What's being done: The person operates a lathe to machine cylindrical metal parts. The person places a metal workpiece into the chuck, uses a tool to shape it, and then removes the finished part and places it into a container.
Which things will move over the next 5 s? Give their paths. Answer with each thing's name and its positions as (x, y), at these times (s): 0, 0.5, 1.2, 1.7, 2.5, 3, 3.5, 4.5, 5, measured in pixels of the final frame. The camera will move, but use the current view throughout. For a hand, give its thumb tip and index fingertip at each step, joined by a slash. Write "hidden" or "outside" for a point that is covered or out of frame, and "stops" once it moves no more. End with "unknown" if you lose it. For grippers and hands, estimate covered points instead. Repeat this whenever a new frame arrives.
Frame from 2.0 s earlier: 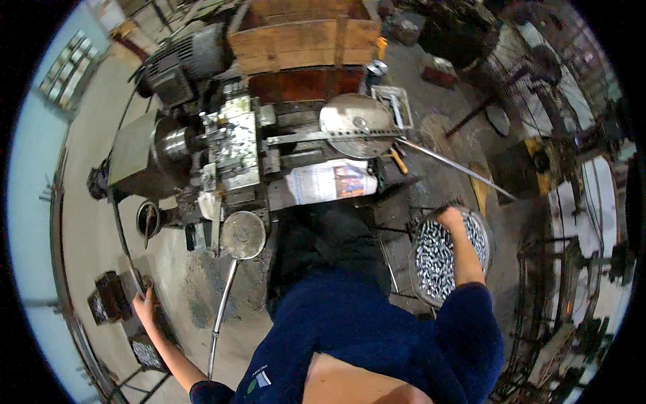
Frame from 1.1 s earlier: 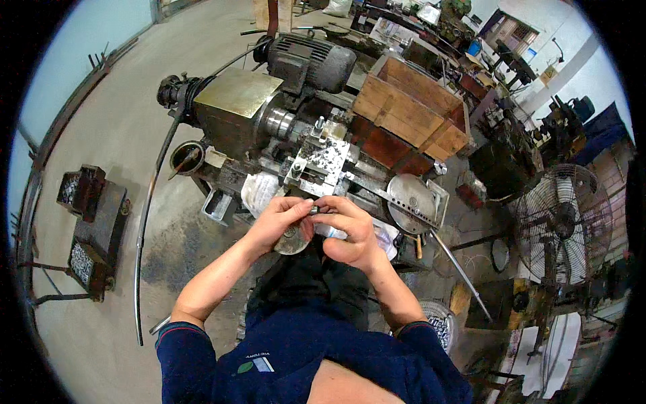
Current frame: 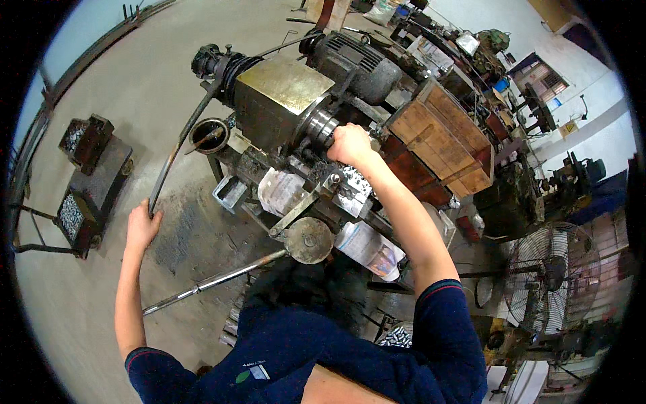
long bent steel clamping lever: (157, 190) (146, 187) (155, 143) (155, 143) (155, 143) (155, 143) (155, 143) (149, 150) (161, 175)
steel feed lever with small disc: (214, 282) (214, 282) (214, 282) (214, 282) (220, 263) (215, 267) (205, 276) stops
steel feed lever with large disc: (470, 310) (470, 310) (470, 310) (450, 304) (402, 318) (448, 302) (458, 302) stops
lathe tool carriage: (348, 187) (348, 187) (348, 187) (339, 171) (361, 175) (382, 179) stops
short black switch handle: hidden hidden (227, 187) (228, 184) (228, 184) (228, 184) (213, 182) hidden hidden
left hand: (160, 215)/(149, 208) (137, 208)/(131, 203) (222, 200)/(219, 188) (217, 213)/(215, 207) (242, 274)/(241, 265) (239, 280)/(240, 271) (212, 186)/(205, 174) (142, 136)/(139, 134) (159, 211)/(143, 212)
right hand: (336, 150)/(341, 144) (337, 152)/(336, 145) (435, 236)/(437, 222) (445, 317)/(453, 313) (378, 343)/(382, 340) (449, 317)/(453, 317) (396, 316)/(413, 305) (342, 158)/(343, 147) (337, 151)/(341, 145)

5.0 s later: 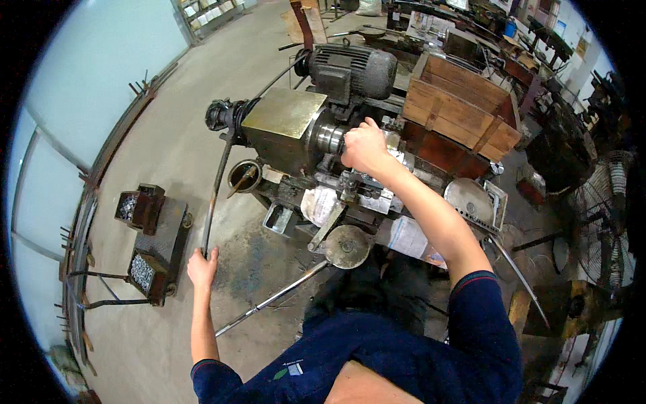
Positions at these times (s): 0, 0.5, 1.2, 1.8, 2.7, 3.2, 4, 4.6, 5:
long bent steel clamping lever: (209, 220) (222, 220) stops
small cylindrical metal workpiece: (344, 141) (357, 219) (363, 217) (369, 222) (374, 221) (375, 220) (377, 227) stops
left hand: (215, 249)/(202, 253) (352, 217)/(345, 224) (352, 207)/(362, 232) (359, 210)/(367, 237) (364, 212)/(371, 238) (365, 213)/(373, 236) (372, 217)/(376, 239) (370, 220)/(376, 242) (372, 222)/(382, 246)
right hand: (351, 156)/(354, 150) (367, 252)/(363, 233) (376, 255)/(364, 225) (378, 250)/(368, 228) (387, 248)/(375, 229) (389, 249)/(377, 228) (384, 252)/(377, 234) (387, 257)/(378, 237) (391, 259)/(379, 237)

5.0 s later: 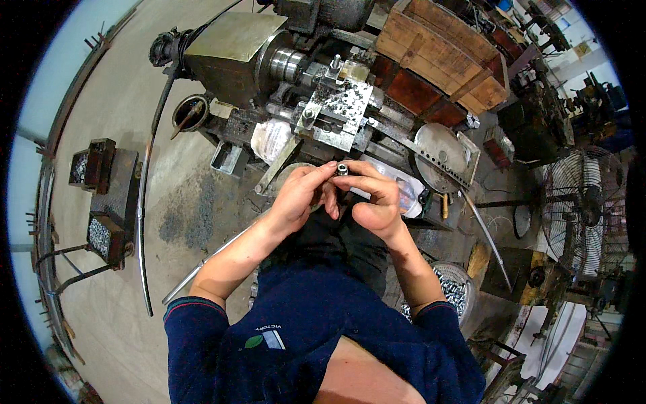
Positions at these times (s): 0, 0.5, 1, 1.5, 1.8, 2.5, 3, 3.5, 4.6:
long bent steel clamping lever: (142, 179) (142, 179) (142, 179) (142, 179) (163, 144) (163, 146) (142, 155) (141, 180) (141, 180)
small cylindrical metal workpiece: (342, 169) (345, 167) (399, 104) hidden hidden hidden hidden hidden hidden
small cylindrical metal workpiece: hidden hidden hidden hidden hidden (447, 284) (454, 269) (349, 181) (315, 69)
left hand: (331, 161)/(343, 190) (334, 160)/(345, 189) (252, 160)/(261, 164) (121, 164)/(118, 156) (126, 157)/(126, 154) (143, 164)/(131, 159) (137, 175)/(128, 166) (348, 184)/(337, 173) (166, 143)/(161, 141)
right hand: (354, 207)/(339, 180) (355, 207)/(343, 178) (406, 137)/(399, 113) (417, 159)/(418, 135) (450, 266)/(453, 260) (445, 288)/(448, 286) (446, 277)/(450, 273) (352, 222)/(346, 191) (322, 98)/(316, 86)

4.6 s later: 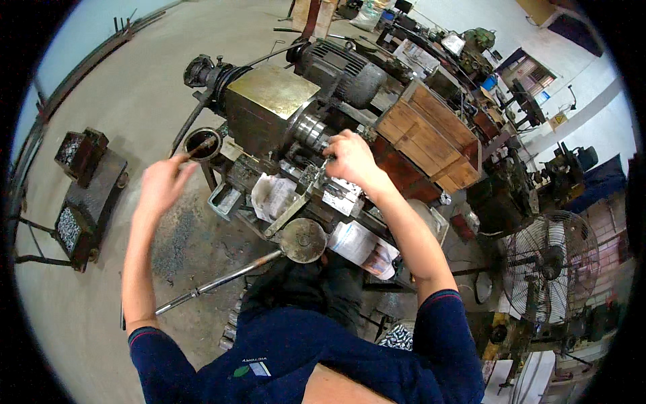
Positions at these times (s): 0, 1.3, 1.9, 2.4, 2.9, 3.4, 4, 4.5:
long bent steel clamping lever: (174, 148) (126, 162) (146, 154) stops
steel feed lever with small disc: (217, 282) (217, 282) (217, 282) (217, 282) (236, 271) (235, 271) (229, 279) (229, 279)
steel feed lever with large disc: hidden hidden (458, 294) (441, 306) (393, 315) (410, 315) (451, 304) (451, 304)
lathe tool carriage: (338, 189) (338, 189) (338, 189) (328, 175) (338, 173) stops
short black switch handle: hidden hidden (212, 182) (225, 191) (225, 191) (225, 191) (216, 192) (217, 191)
left hand: (193, 166)/(185, 162) (110, 185)/(107, 180) (208, 199)/(209, 191) (209, 240)/(208, 229) (240, 277)/(238, 270) (238, 283)/(237, 273) (216, 198)/(207, 192) (216, 203)/(210, 197)
right hand: (334, 167)/(330, 155) (325, 154)/(328, 147) (430, 267)/(432, 258) (438, 316)/(444, 314) (377, 341)/(381, 340) (406, 337)/(411, 338) (410, 313)/(424, 303) (411, 260)/(416, 246)

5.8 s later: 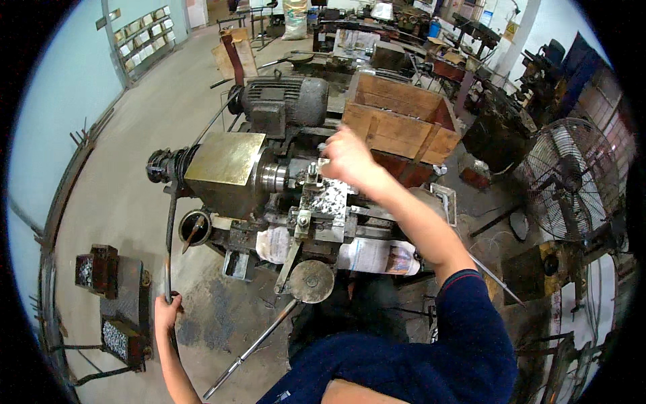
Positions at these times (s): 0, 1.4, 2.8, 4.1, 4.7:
long bent steel clamping lever: (168, 283) (167, 254) (174, 292) (141, 277) (148, 254)
small cylindrical metal workpiece: hidden (461, 315) (324, 253) (300, 175) (295, 178)
left hand: (179, 296)/(177, 297) (167, 281)/(163, 286) (324, 240)/(325, 258) (137, 298)/(135, 295) (226, 275)/(220, 270)
right hand: (327, 169)/(335, 160) (462, 314)/(467, 314) (339, 278)/(332, 265) (305, 189)/(308, 181) (397, 220)/(391, 205)

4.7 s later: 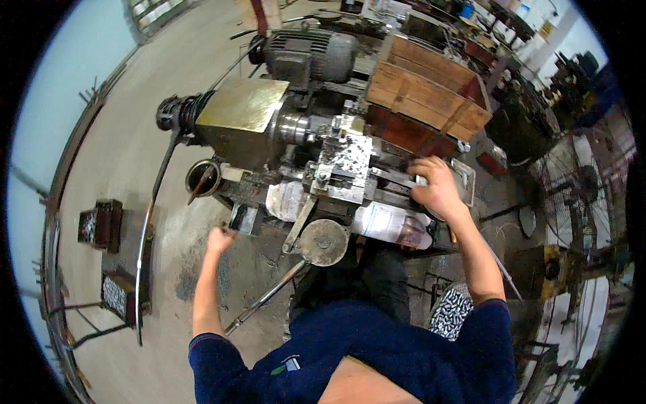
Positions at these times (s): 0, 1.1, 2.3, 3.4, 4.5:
long bent steel clamping lever: (147, 217) (147, 217) (147, 217) (145, 234) (179, 244)
steel feed lever with large disc: (498, 262) (460, 280) (502, 255) stops
small cylindrical metal workpiece: (314, 130) (314, 130) (314, 130) (314, 129) (337, 219)
left hand: (229, 232)/(223, 227) (218, 259)/(215, 254) (236, 221)/(226, 218) (131, 248)/(127, 244) (337, 218)/(325, 221)
right hand: (417, 189)/(413, 173) (454, 308)/(458, 303) (474, 273)/(487, 258) (327, 135)/(321, 124) (350, 253)/(340, 236)

